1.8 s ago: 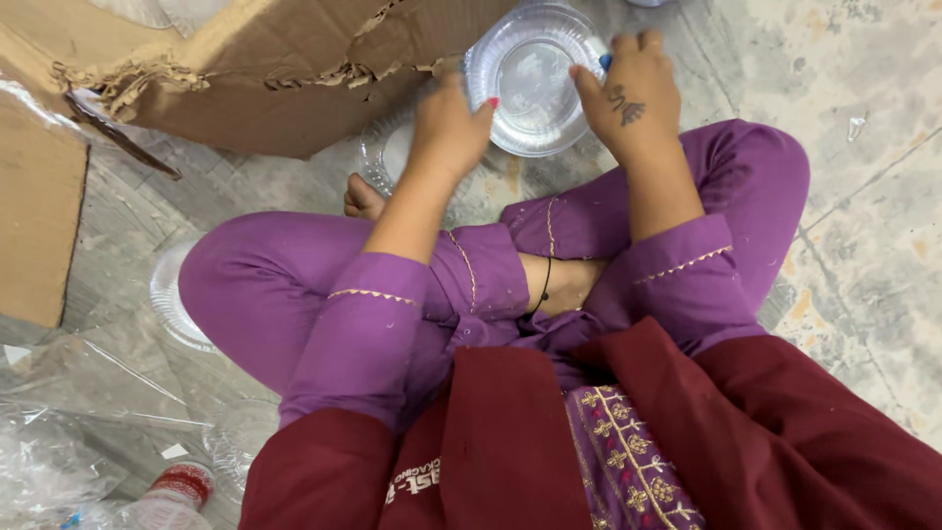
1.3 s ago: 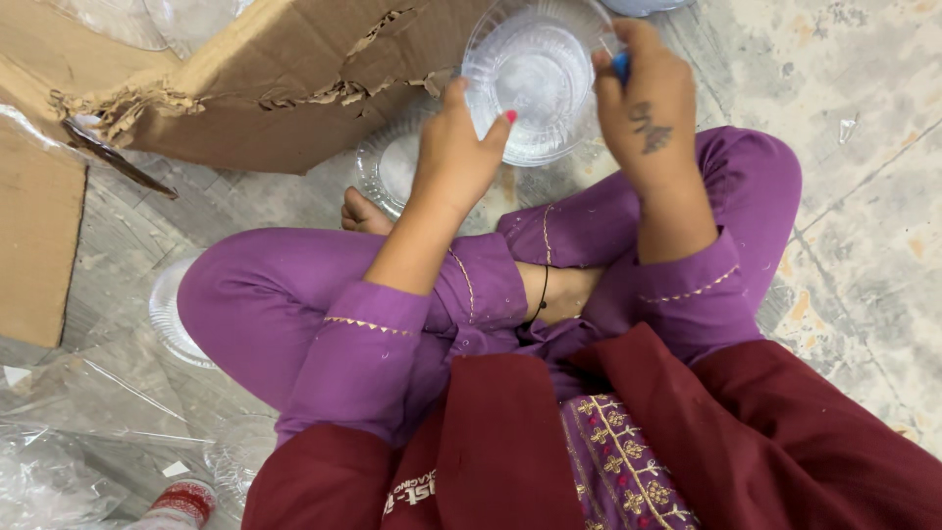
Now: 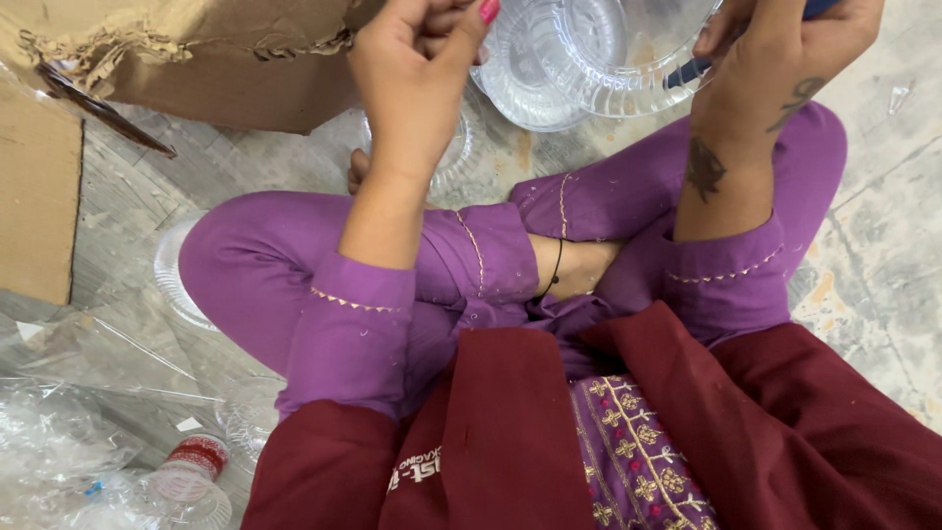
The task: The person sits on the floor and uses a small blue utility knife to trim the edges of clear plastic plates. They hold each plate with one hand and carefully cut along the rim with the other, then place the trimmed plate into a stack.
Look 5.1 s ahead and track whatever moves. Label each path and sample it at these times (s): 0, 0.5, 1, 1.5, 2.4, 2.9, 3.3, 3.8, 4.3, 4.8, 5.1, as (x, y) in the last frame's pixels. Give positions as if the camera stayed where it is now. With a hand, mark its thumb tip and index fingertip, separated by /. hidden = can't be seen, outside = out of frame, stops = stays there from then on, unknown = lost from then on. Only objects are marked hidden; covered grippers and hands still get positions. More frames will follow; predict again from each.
blue utility knife: (751, 41) (734, 18) (747, 25) (736, 7) (738, 17) (740, 20) (743, 21) (687, 35) (676, 70) (685, 79) (693, 82)
clear plastic plate: (626, 29) (601, 13) outside outside outside outside outside outside outside outside outside
left hand: (487, 3)/outside outside (528, 43)/(532, 24) (546, 37)/(562, 39) (548, 40)/(562, 45) (548, 42)/(562, 46) (548, 43)/(560, 47) outside (452, 0)/outside (554, 78)/(570, 52) (525, 44)/(530, 22)
right hand: outside outside outside outside outside outside outside (648, 3)/outside (655, 4)/(627, 0) (706, 0)/outside (653, 24)/(637, 18)

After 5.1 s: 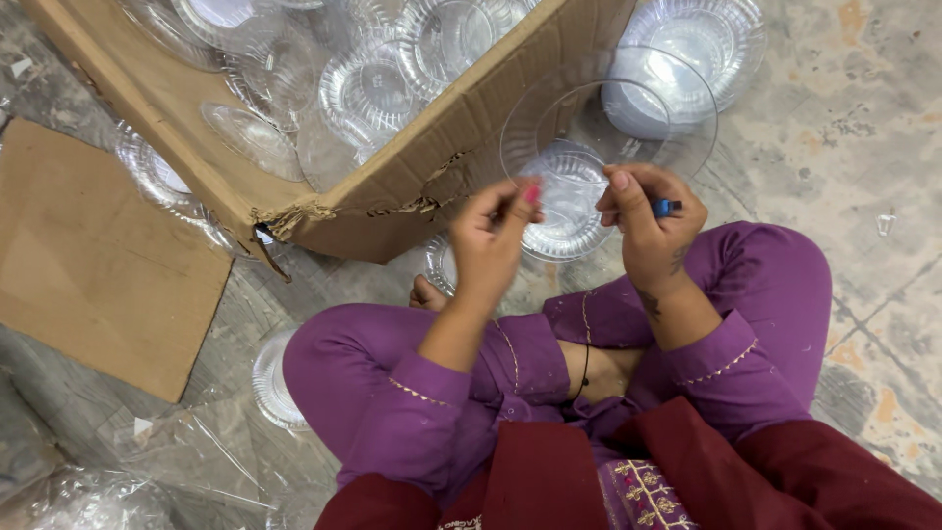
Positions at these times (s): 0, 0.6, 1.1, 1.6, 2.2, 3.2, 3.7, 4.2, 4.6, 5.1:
blue utility knife: (662, 208) (668, 206) (645, 211) (641, 214) (669, 217) (727, 183) (645, 157) (604, 195) (643, 208) (659, 204)
clear plastic plate: (608, 135) (582, 145) (560, 159) (525, 182) (584, 173) (739, 102) (671, 72) stops
left hand: (537, 193)/(539, 179) (506, 191)/(507, 182) (478, 181)/(482, 173) (433, 173)/(427, 141) (498, 190)/(488, 161) (656, 316)/(615, 227) (534, 245)/(502, 225) (567, 255)/(507, 224) (511, 187)/(489, 147) (497, 185)/(487, 157)
right hand: (623, 174)/(613, 171) (648, 164)/(652, 140) (609, 185)/(605, 184) (597, 196)/(593, 200) (635, 181)/(677, 132) (756, 125)/(824, 108) (620, 150)/(641, 134) (579, 206)/(622, 171) (602, 179)/(607, 189) (611, 174)/(616, 137)

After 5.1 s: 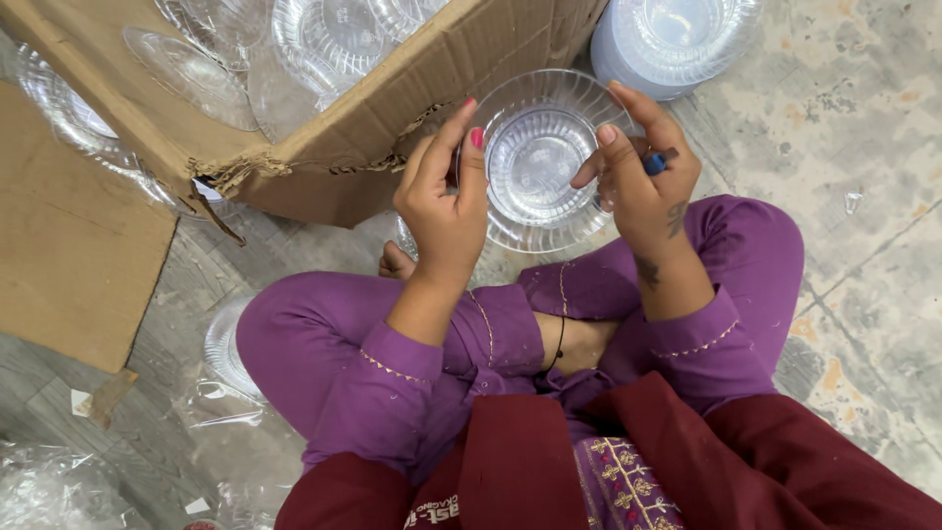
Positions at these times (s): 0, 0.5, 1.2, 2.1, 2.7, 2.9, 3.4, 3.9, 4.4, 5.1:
blue utility knife: (652, 165) (610, 179) (555, 183) (600, 140) (591, 159) (594, 155) (600, 160) (605, 164) (616, 151) (635, 159)
clear plastic plate: (548, 160) (529, 248) (470, 231) (455, 182) (436, 180) (436, 176) (409, 186) (428, 182) (434, 178) (482, 169)
left hand: (480, 136)/(469, 102) (519, 165)/(529, 162) (507, 143)/(489, 158) (543, 136)/(539, 105) (547, 155)/(541, 124) (545, 154)/(543, 125) (523, 166)/(547, 138) (544, 169)/(551, 134) (541, 168)/(554, 135) (538, 182)/(563, 159)
right hand: (604, 129)/(611, 88) (620, 151)/(559, 159) (554, 175)/(524, 151) (592, 142)/(598, 108) (582, 163)/(584, 128) (588, 156)/(587, 121) (710, 66)/(680, 57) (602, 165)/(600, 127) (611, 149)/(615, 112) (671, 103)/(629, 109)

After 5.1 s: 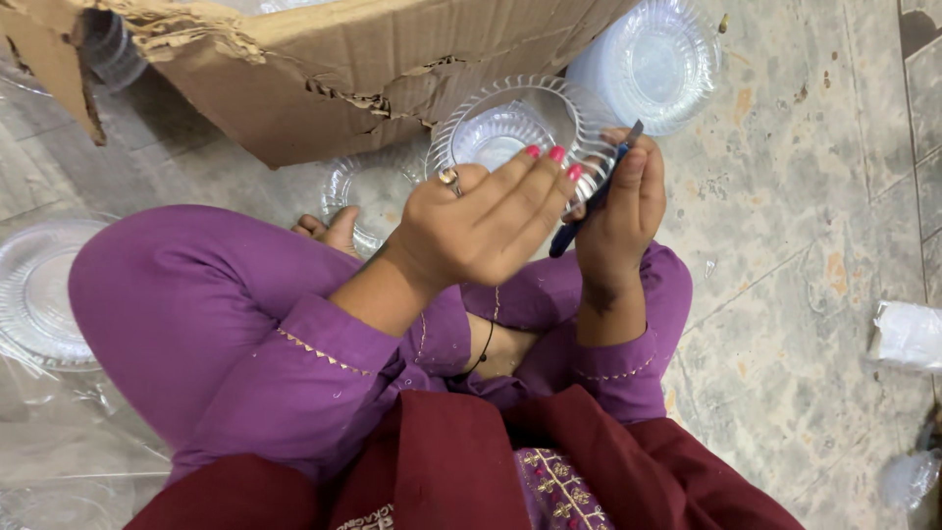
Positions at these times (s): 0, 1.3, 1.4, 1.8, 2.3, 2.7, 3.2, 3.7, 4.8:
blue utility knife: (598, 188) (586, 214) (585, 218) (586, 209) (573, 197) (570, 196) (595, 203) (591, 210) (576, 209)
clear plastic plate: (523, 150) (506, 165) (507, 168) (505, 169) (489, 173) (489, 172) (510, 168) (509, 163) (495, 156)
left hand: (532, 183)/(565, 168) (533, 223)/(550, 212) (543, 224)/(555, 208) (531, 220)/(551, 206) (525, 207)/(549, 187) (523, 206)/(550, 185) (536, 209)/(544, 200) (543, 218)/(552, 202) (504, 194)/(535, 177)
right hand: (646, 149)/(604, 141) (565, 257)/(558, 186) (567, 261)/(560, 190) (581, 250)/(570, 200) (570, 227)/(546, 176) (571, 224)/(541, 175) (573, 241)/(578, 207) (581, 257)/(569, 182) (587, 195)/(551, 190)

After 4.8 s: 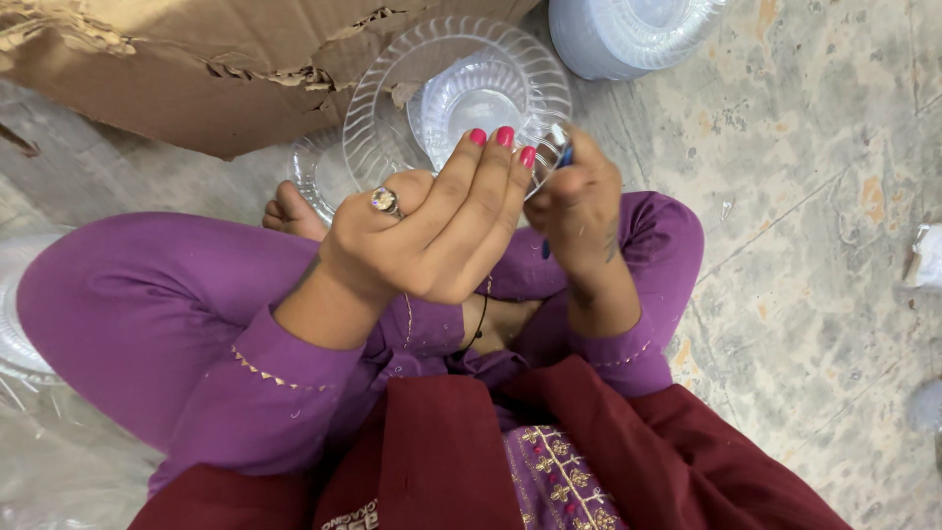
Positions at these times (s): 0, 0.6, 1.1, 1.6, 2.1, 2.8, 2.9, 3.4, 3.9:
blue utility knife: (562, 169) (589, 162) (550, 173) (553, 168) (543, 181) (614, 159) (621, 161) (634, 184) (579, 143)
clear plastic plate: (458, 121) (479, 127) (454, 131) (459, 134) (460, 134) (505, 76) (527, 99) (501, 156) (500, 113)
left hand: (461, 173)/(500, 146) (509, 222)/(522, 186) (523, 193)/(510, 157) (518, 193)/(512, 165) (525, 184)/(521, 149) (544, 214)/(516, 113) (532, 170)/(438, 38) (465, 132)/(434, 93) (470, 134)/(456, 132)
right hand: (571, 154)/(536, 147) (547, 267)/(558, 147) (530, 225)/(530, 145) (533, 219)/(536, 154) (533, 211)/(526, 148) (587, 137)/(585, 130) (585, 151)/(579, 144) (625, 215)/(596, 165) (615, 86)/(586, 100)

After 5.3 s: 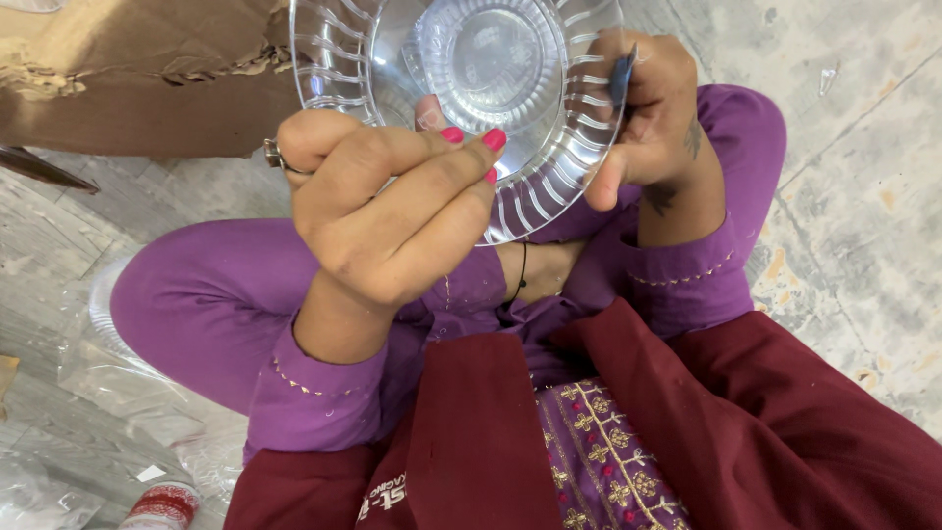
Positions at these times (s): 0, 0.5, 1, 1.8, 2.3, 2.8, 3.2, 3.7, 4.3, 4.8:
blue utility knife: (621, 79) (606, 83) (590, 80) (564, 91) (565, 81) (619, 53) outside (544, 14) outside (645, 220)
clear plastic plate: (459, 91) (441, 86) (429, 75) (407, 65) (406, 42) hidden hidden hidden hidden hidden
clear plastic plate: (490, 54) (490, 54) (490, 54) (490, 54) (490, 54) (490, 54) (490, 54) (487, 45) (494, 49) (569, 347)
left hand: (487, 168)/(487, 184) (475, 164)/(478, 163) (474, 155)/(470, 145) (462, 128)/(460, 129) (450, 89)/(471, 82) (363, 30)/(366, 4) (435, 84)/(409, 55) (483, 118)/(447, 113) (445, 60)/(389, 11) (410, 179)/(398, 135)
right hand: (616, 204)/(610, 104) (596, 179)/(591, 91) (579, 182)/(578, 96) (525, 151)/(541, 108) (552, 74)/(543, 82) outside (533, 5)/outside (509, 46)/(560, 9) (526, 18)/outside (592, 223)/(642, 134)

